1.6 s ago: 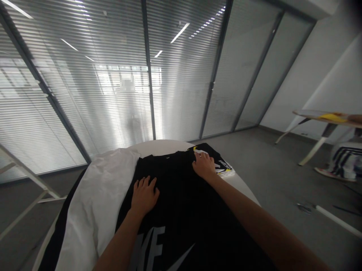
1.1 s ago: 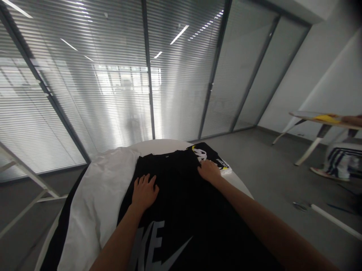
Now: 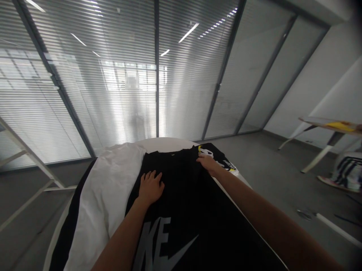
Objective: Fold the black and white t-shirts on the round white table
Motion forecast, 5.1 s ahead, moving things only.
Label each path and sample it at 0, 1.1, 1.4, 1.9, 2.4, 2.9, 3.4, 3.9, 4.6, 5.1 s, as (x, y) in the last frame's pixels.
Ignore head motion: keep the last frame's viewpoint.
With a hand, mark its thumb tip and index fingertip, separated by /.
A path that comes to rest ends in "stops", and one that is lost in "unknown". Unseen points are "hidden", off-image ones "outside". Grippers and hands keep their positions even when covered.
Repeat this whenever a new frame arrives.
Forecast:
black Nike t-shirt: (181, 208) (160, 212) (164, 215) (164, 214) (177, 209) (182, 214) (185, 214) (185, 209) (197, 224) (211, 237)
left hand: (161, 181)/(162, 173) (143, 169)/(146, 165) (145, 176)/(146, 169) (143, 174)/(143, 166) (153, 177)/(154, 172) (159, 182)/(160, 175) (163, 181)/(164, 172) (163, 184)/(163, 171) (172, 237)/(173, 219) outside/(185, 269)
right hand: (197, 161)/(193, 159) (157, 179)/(153, 175) (192, 195)/(188, 194) (177, 181)/(179, 179) (188, 171)/(188, 168) (204, 201)/(205, 195) (210, 199)/(208, 196) (212, 194)/(210, 192) (252, 230)/(235, 218) (272, 208)/(253, 197)

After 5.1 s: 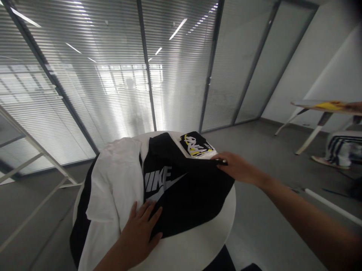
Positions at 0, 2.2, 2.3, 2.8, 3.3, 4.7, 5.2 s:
black Nike t-shirt: (178, 187) (168, 188) (167, 179) (167, 179) (167, 179) (166, 176) (167, 176)
left hand: (160, 234)/(164, 209) (151, 154)/(151, 148) (151, 153)/(150, 147) (156, 153)/(155, 148) (157, 158)/(155, 151) (148, 154)/(150, 150) (151, 149)/(150, 147)

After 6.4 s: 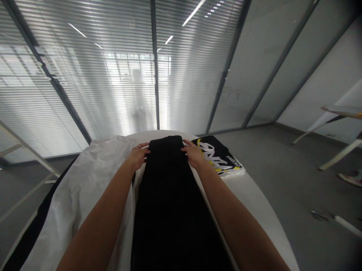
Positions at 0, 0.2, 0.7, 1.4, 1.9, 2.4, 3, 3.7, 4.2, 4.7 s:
black Nike t-shirt: (173, 205) (173, 204) (172, 206) (172, 205) (172, 212) stops
left hand: (152, 152)/(151, 144) (154, 150)/(153, 146) (153, 149)/(150, 149) (152, 144)/(149, 142) (148, 161)/(153, 157) (157, 155)/(153, 151) (160, 160)/(157, 153) (152, 155)/(153, 151) (150, 156)/(151, 152) (154, 151)/(154, 145)
right hand: (182, 150)/(182, 140) (184, 148)/(181, 138) (182, 143)/(180, 141) (186, 140)/(185, 139) (191, 154)/(188, 152) (172, 161)/(172, 150) (173, 164)/(176, 154) (183, 156)/(180, 149) (183, 154)/(183, 148) (182, 154)/(181, 155)

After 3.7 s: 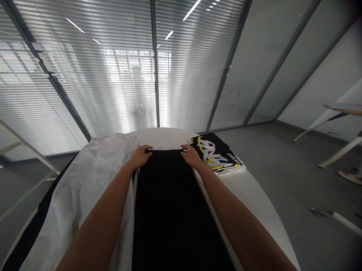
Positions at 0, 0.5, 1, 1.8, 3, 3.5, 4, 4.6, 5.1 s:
black Nike t-shirt: (173, 211) (173, 211) (174, 211) (173, 207) (172, 203) (172, 204) (173, 207) (173, 209) (172, 211)
left hand: (152, 153)/(153, 149) (150, 154)/(151, 150) (154, 149)/(154, 143) (150, 148)/(150, 142) (145, 141)/(146, 137) (146, 144)/(145, 137) (142, 154)/(148, 143) (153, 160)/(155, 158) (156, 155)/(152, 155)
right hand: (183, 153)/(181, 146) (183, 151)/(183, 146) (182, 152)/(181, 153) (185, 140)/(185, 141) (187, 137)/(187, 138) (189, 138)/(189, 139) (191, 148)/(188, 149) (189, 165)/(184, 167) (170, 158)/(171, 152)

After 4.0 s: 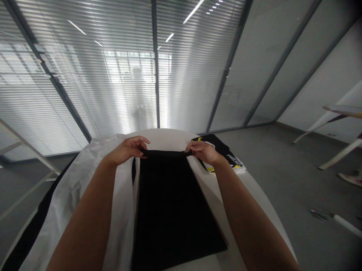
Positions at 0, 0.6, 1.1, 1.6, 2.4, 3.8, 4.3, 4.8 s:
black Nike t-shirt: (173, 208) (173, 210) (172, 212) (174, 211) (173, 204) (168, 185) (168, 196) (166, 174)
left hand: (143, 155)/(149, 144) (154, 161)/(155, 159) (156, 156)/(153, 156) (156, 156)/(151, 158) (153, 153)/(151, 155) (145, 164)/(153, 156) (152, 177)/(151, 170) (153, 157)/(154, 155)
right hand: (192, 149)/(189, 150) (189, 166)/(185, 168) (170, 159)/(171, 153) (173, 158)/(173, 156) (181, 155)/(181, 151) (195, 163)/(192, 160) (180, 170)/(177, 164) (180, 153)/(178, 150)

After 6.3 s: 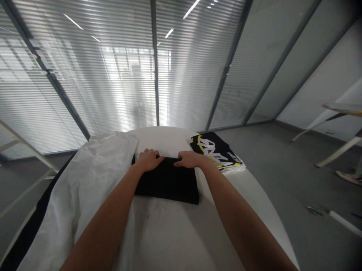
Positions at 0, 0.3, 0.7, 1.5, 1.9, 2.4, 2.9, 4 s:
black Nike t-shirt: (167, 179) (167, 181) (171, 167) (211, 147) (215, 141) (218, 140) (220, 150) (224, 154)
left hand: (164, 156)/(159, 158) (163, 149)/(158, 157) (145, 149)/(144, 153) (145, 155)/(146, 151) (145, 155)/(146, 151) (145, 154)/(146, 151) (146, 154)/(146, 151) (107, 208)/(108, 191)
right hand: (175, 164)/(179, 162) (183, 170)/(182, 168) (183, 153)/(182, 152) (225, 144)/(227, 142) (232, 134)/(234, 130) (234, 135)/(238, 133) (241, 161)/(248, 152) (188, 188)/(183, 178)

